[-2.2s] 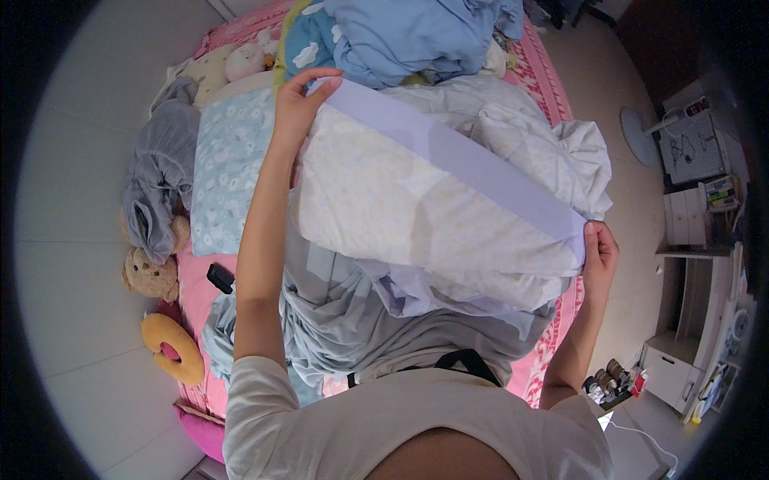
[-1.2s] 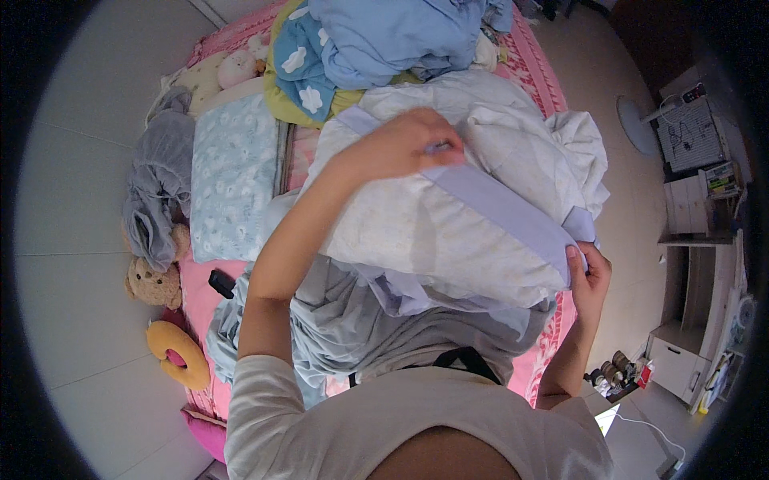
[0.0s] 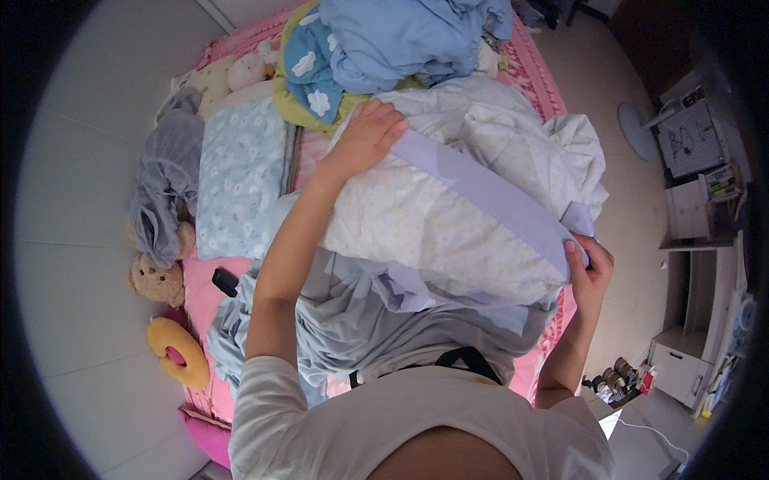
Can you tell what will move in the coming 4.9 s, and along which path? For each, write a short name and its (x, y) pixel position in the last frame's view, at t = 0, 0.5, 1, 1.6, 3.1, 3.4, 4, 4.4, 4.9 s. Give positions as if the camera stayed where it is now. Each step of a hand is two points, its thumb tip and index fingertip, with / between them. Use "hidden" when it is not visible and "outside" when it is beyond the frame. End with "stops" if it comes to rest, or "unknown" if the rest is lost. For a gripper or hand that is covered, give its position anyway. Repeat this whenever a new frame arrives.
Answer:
left hand: (404, 130)/(399, 125) (383, 137)/(378, 129) (360, 129)/(360, 122) (418, 151)/(413, 153) (421, 216)/(425, 203) (426, 193)/(427, 183) (405, 176)/(394, 166) (373, 170)/(371, 160) (358, 139)/(345, 133)

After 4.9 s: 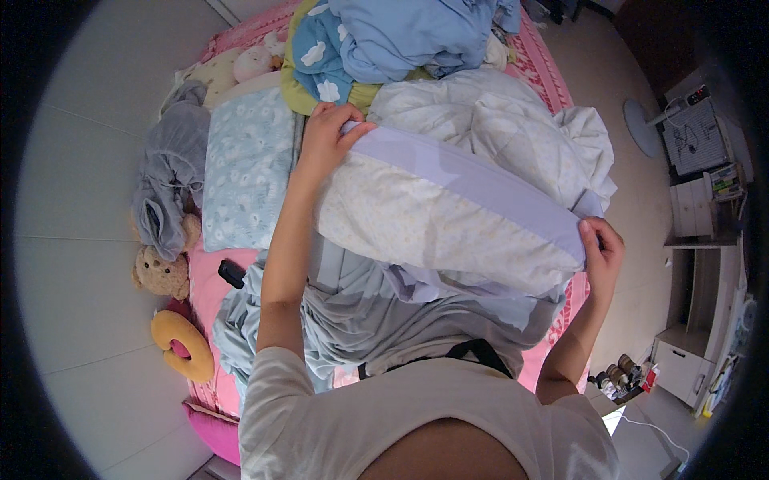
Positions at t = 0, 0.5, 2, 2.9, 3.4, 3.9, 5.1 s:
white quilt with lavender trim: (461, 196) (461, 193) (488, 196) (477, 197) (475, 193) (473, 187) (473, 186)
left hand: (370, 127)/(357, 121) (371, 100)/(366, 101) (510, 186)/(511, 175) (355, 148)/(338, 150) (347, 144)/(336, 152) (322, 135)/(320, 142) (318, 146)/(331, 145)
right hand: (582, 224)/(582, 224) (578, 222)/(575, 234) (583, 224)/(579, 232) (569, 209)/(575, 196) (587, 236)/(592, 219) (611, 208)/(606, 199) (592, 263)/(591, 249)

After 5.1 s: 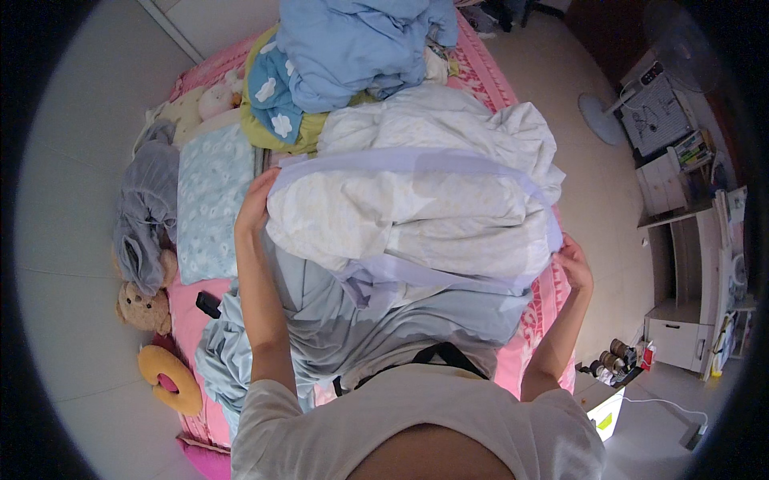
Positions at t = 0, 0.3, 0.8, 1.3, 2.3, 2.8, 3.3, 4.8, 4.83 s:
white quilt with lavender trim: (418, 194) (423, 192) (421, 195) (423, 196) (420, 202) (417, 198) (374, 212) (359, 232) (359, 233)
left hand: (274, 174)/(287, 172) (261, 156)/(269, 157) (270, 165)/(270, 165) (252, 165)/(258, 168) (230, 171)/(239, 171) (232, 165)/(239, 171) (209, 241)/(198, 232) (174, 226)/(180, 215) (170, 233)/(174, 221)
right hand: (552, 252)/(550, 239) (588, 236)/(589, 226) (586, 210)/(582, 203) (602, 215)/(591, 204) (612, 223)/(603, 213) (603, 209)/(595, 200) (479, 162)/(466, 159) (391, 275)/(389, 253) (389, 280)/(386, 258)

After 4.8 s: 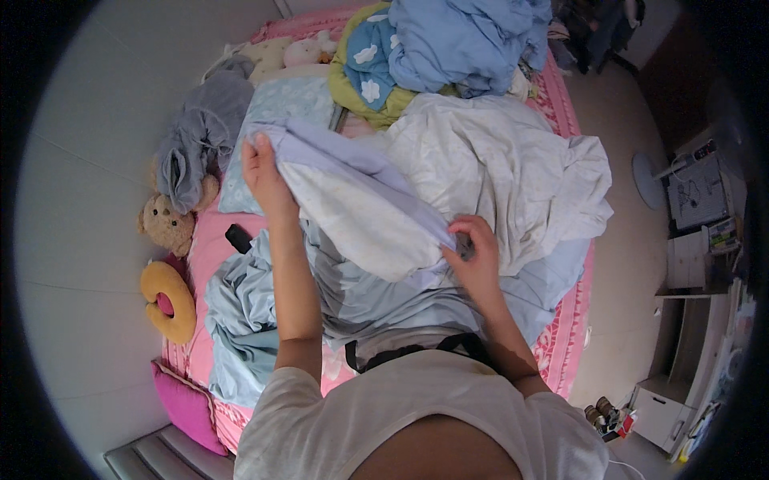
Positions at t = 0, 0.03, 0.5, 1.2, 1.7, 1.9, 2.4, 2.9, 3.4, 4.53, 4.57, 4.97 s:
white quilt with lavender trim: (439, 196) (438, 196) (406, 195) (394, 189) (391, 189) (394, 190) (398, 198) (397, 205) (388, 203) (388, 192) stops
left hand: (258, 133)/(266, 125) (250, 138)/(258, 130) (164, 197)/(171, 186) (190, 179)/(183, 169) (187, 183)/(193, 174) (200, 189)/(206, 180) (239, 213)/(241, 199) (255, 213)/(258, 200) (205, 174)/(216, 170) (194, 176)/(202, 174) (196, 176)/(204, 173) (208, 173)/(214, 170)
right hand: (447, 249)/(453, 227) (443, 253)/(448, 231) (413, 255)/(422, 217) (437, 171)/(446, 134) (459, 167)/(458, 134) (455, 174)/(455, 153) (465, 189)/(452, 166) (459, 185)/(450, 163) (457, 228)/(450, 208) (390, 236)/(402, 226) stops

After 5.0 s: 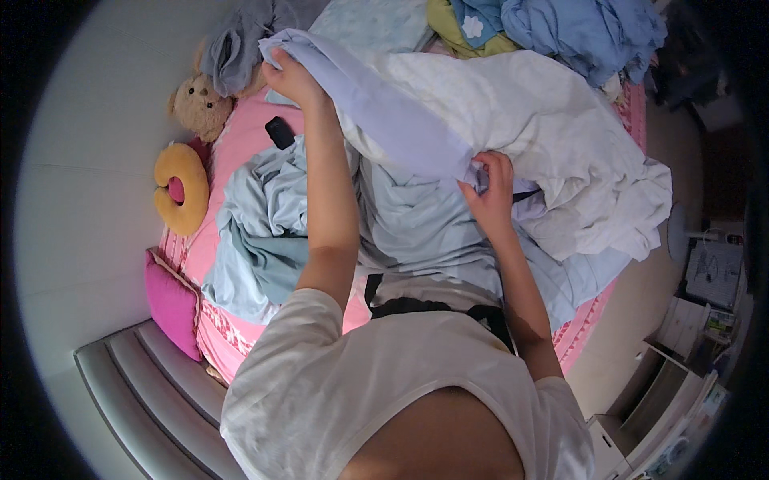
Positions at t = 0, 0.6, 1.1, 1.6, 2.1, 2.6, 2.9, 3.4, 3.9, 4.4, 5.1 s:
white quilt with lavender trim: (481, 134) (482, 136) (491, 118) (501, 125) (533, 124) (528, 127) (535, 129) (572, 124) (553, 131) (554, 141) (582, 156)
left hand: (276, 49)/(283, 48) (274, 50)/(283, 52) (260, 59)/(269, 57) (276, 47)/(284, 48) (322, 17)/(330, 16) (348, 29)/(354, 27) (362, 32)/(367, 35) (355, 10)/(362, 14) (368, 21)/(376, 30) (366, 33)/(370, 45) (361, 21)/(368, 31)
right hand: (463, 177)/(480, 173) (471, 209)/(493, 219) (462, 146)/(487, 127) (567, 164)/(571, 147) (679, 171)/(670, 158) (634, 181)/(633, 182) (639, 197)/(641, 191) (695, 198)/(687, 183) (653, 172)/(646, 175) (623, 229)/(626, 222) (692, 272)/(691, 252)

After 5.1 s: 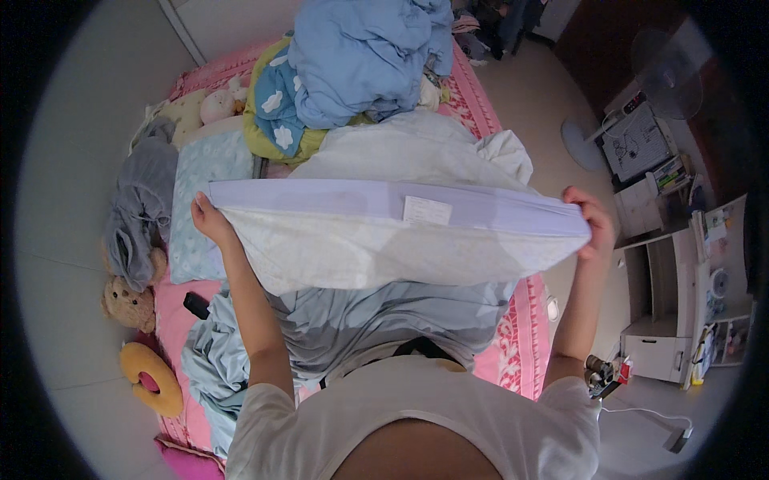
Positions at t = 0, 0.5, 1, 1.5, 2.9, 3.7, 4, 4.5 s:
white quilt with lavender trim: (399, 210) (386, 214) (387, 214) (395, 216) (388, 214) (372, 217) stops
left hand: (198, 194)/(207, 197) (193, 202)/(203, 204) (201, 201)/(210, 204) (202, 203)/(212, 209) (201, 194)/(210, 200) (274, 192)/(276, 185) (304, 189)/(310, 184) (311, 199)/(315, 197)
right hand: (576, 210)/(563, 196) (538, 193)/(535, 190) (540, 229)/(545, 216) (512, 257)/(522, 253) (561, 211)/(561, 210) (303, 204)/(306, 185) (326, 202)/(337, 204) (329, 214)/(339, 211)

